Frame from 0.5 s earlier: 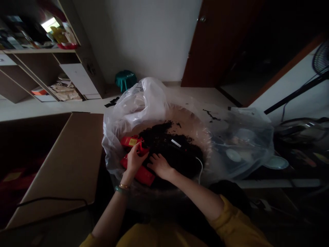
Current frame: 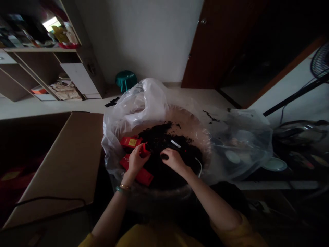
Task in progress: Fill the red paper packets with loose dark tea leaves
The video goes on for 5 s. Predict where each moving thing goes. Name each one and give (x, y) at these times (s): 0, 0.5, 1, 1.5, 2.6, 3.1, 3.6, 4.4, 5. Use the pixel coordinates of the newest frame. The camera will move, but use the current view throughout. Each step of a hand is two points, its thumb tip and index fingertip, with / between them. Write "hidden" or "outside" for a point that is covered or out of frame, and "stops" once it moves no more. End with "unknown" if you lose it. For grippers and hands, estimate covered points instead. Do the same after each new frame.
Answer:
red paper packet: (144, 150) (152, 151) (155, 153) (155, 154) (155, 155) (155, 153) (156, 154) (158, 163) (152, 161)
handful of dark tea leaves: (164, 156) (162, 148) (159, 147) hidden hidden hidden hidden hidden hidden
left hand: (148, 154)/(144, 144) (155, 155)/(152, 144) (157, 156)/(154, 144) (160, 157)/(154, 145) (160, 163)/(156, 154) (158, 165)/(155, 161) (157, 164)/(156, 163) (160, 173)/(160, 160) (154, 170)/(154, 157)
right hand: (164, 158)/(160, 156) (159, 149)/(155, 146) (158, 150)/(153, 142) (159, 149)/(158, 152) (158, 149)/(157, 148) (161, 147)/(162, 150) (159, 153)/(160, 150) (164, 163)/(158, 162) (163, 152)/(164, 150)

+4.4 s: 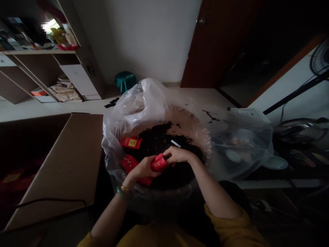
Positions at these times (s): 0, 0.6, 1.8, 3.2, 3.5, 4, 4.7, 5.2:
red paper packet: (158, 163) (152, 161) (155, 164) stops
black handheld heat sealer with white cord: (181, 148) (181, 148) (181, 148) (166, 153) (164, 153) (164, 153) (163, 153) (177, 150)
left hand: (160, 173)/(160, 160) (154, 170)/(154, 157) (162, 160)/(159, 158) (165, 160)/(162, 158) (164, 160)/(160, 159) (164, 159)/(160, 159) (162, 157)/(160, 157) (157, 149)/(156, 155)
right hand: (164, 163)/(158, 162) (163, 152)/(164, 151) (156, 152)/(158, 155) (165, 159)/(164, 149) (163, 157)/(161, 151) (163, 157)/(161, 151) (163, 157)/(161, 152) (168, 151)/(169, 145)

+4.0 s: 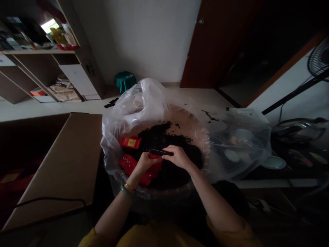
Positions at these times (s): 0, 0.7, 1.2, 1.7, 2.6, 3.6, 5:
red paper packet: (155, 165) (154, 167) (154, 166) (157, 167) (126, 142) stops
red paper packet: hidden hidden hidden hidden hidden (154, 159) (147, 163)
stack of flat red packets: (134, 169) (134, 169) (134, 169) (134, 169) (138, 175) (145, 170) (141, 173)
black handheld heat sealer with white cord: (162, 152) (162, 153) (176, 150) (178, 148) stops
left hand: (163, 159)/(159, 159) (161, 157)/(159, 156) (156, 149)/(155, 155) (156, 151)/(155, 156) (139, 148)/(141, 143) (151, 155)/(152, 154) (146, 159)/(147, 158)
right hand: (162, 157)/(160, 151) (162, 157)/(160, 152) (167, 151)/(168, 145) (159, 152)/(158, 153) (149, 180)/(148, 171) (159, 157)/(156, 152) (153, 159)/(150, 150)

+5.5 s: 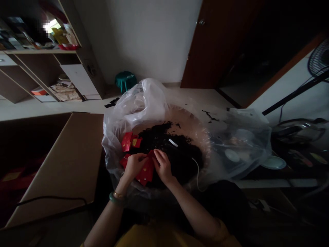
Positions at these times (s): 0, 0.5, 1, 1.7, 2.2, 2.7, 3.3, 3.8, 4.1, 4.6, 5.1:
red paper packet: (150, 162) (150, 163) (155, 157) (158, 160) (157, 161) (160, 161) (149, 157) (149, 156) (148, 154) (153, 154) (155, 152)
stack of flat red packets: (144, 172) (145, 172) (143, 171) (143, 170) (136, 164) stops
left hand: (147, 158)/(148, 157) (148, 158)/(149, 157) (146, 158)/(148, 155) (151, 151)/(153, 150) (150, 150)/(151, 147) (159, 165)/(161, 155) (153, 160)/(148, 151) (152, 158)/(147, 149) (152, 157)/(147, 148) (156, 158)/(153, 147) (158, 156)/(156, 146)
right hand: (154, 158)/(153, 149) (154, 158)/(152, 153) (158, 154)/(159, 157) (160, 158)/(155, 158) (166, 155)/(157, 157) unknown

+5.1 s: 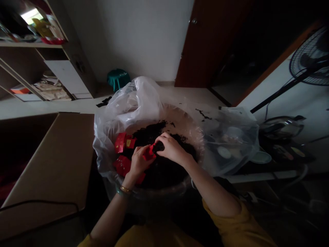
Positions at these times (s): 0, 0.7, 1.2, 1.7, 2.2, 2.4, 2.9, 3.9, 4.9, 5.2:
red paper packet: (150, 153) (152, 153) (149, 156) (149, 157) (137, 158) (135, 158) (136, 158) (149, 151) (148, 156) (145, 155)
left hand: (153, 156)/(150, 146) (155, 157)/(151, 147) (154, 158)/(150, 149) (152, 159)/(149, 148) (143, 153)/(135, 146) (140, 153)/(132, 146) (142, 153)/(135, 146) (152, 154)/(149, 145) (154, 158)/(149, 147) (152, 158)/(146, 147)
right hand: (159, 152)/(154, 145) (157, 149)/(152, 142) (153, 153)/(145, 143) (153, 161)/(152, 158) (154, 150)/(149, 138) (146, 162)/(141, 139) (151, 162)/(144, 157) (155, 149)/(150, 147) (156, 155)/(155, 153) (158, 151)/(155, 147)

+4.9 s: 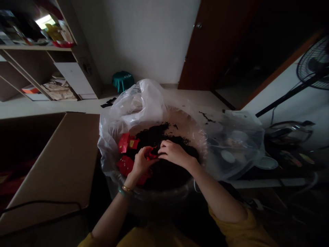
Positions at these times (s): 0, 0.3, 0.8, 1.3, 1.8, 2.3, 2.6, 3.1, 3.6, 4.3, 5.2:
red paper packet: (151, 157) (148, 156) (154, 154) (153, 155) (153, 156) (155, 156) (156, 158) (157, 162) (159, 171) (153, 166) (154, 168)
black handheld heat sealer with white cord: (177, 148) (177, 148) (177, 148) (177, 148) (177, 148) (177, 148) (177, 148) (177, 148) (177, 148) (174, 148) (160, 155)
left hand: (157, 159)/(152, 148) (155, 159)/(149, 147) (157, 161)/(157, 152) (160, 164)/(155, 154) (161, 164)/(156, 155) (162, 164)/(157, 155) (162, 164)/(160, 158) (163, 161)/(162, 160) (167, 169)/(165, 168) (163, 164)/(160, 160) (164, 164)/(161, 163)
right hand: (159, 156)/(158, 154) (161, 153)/(158, 148) (157, 148)/(158, 150) (156, 155)/(154, 150) (157, 152)/(158, 152) (159, 154)/(159, 152) (159, 155)/(158, 151) (157, 155)/(158, 154) (160, 154)/(160, 154) (171, 151)/(170, 144) (160, 158)/(156, 153)

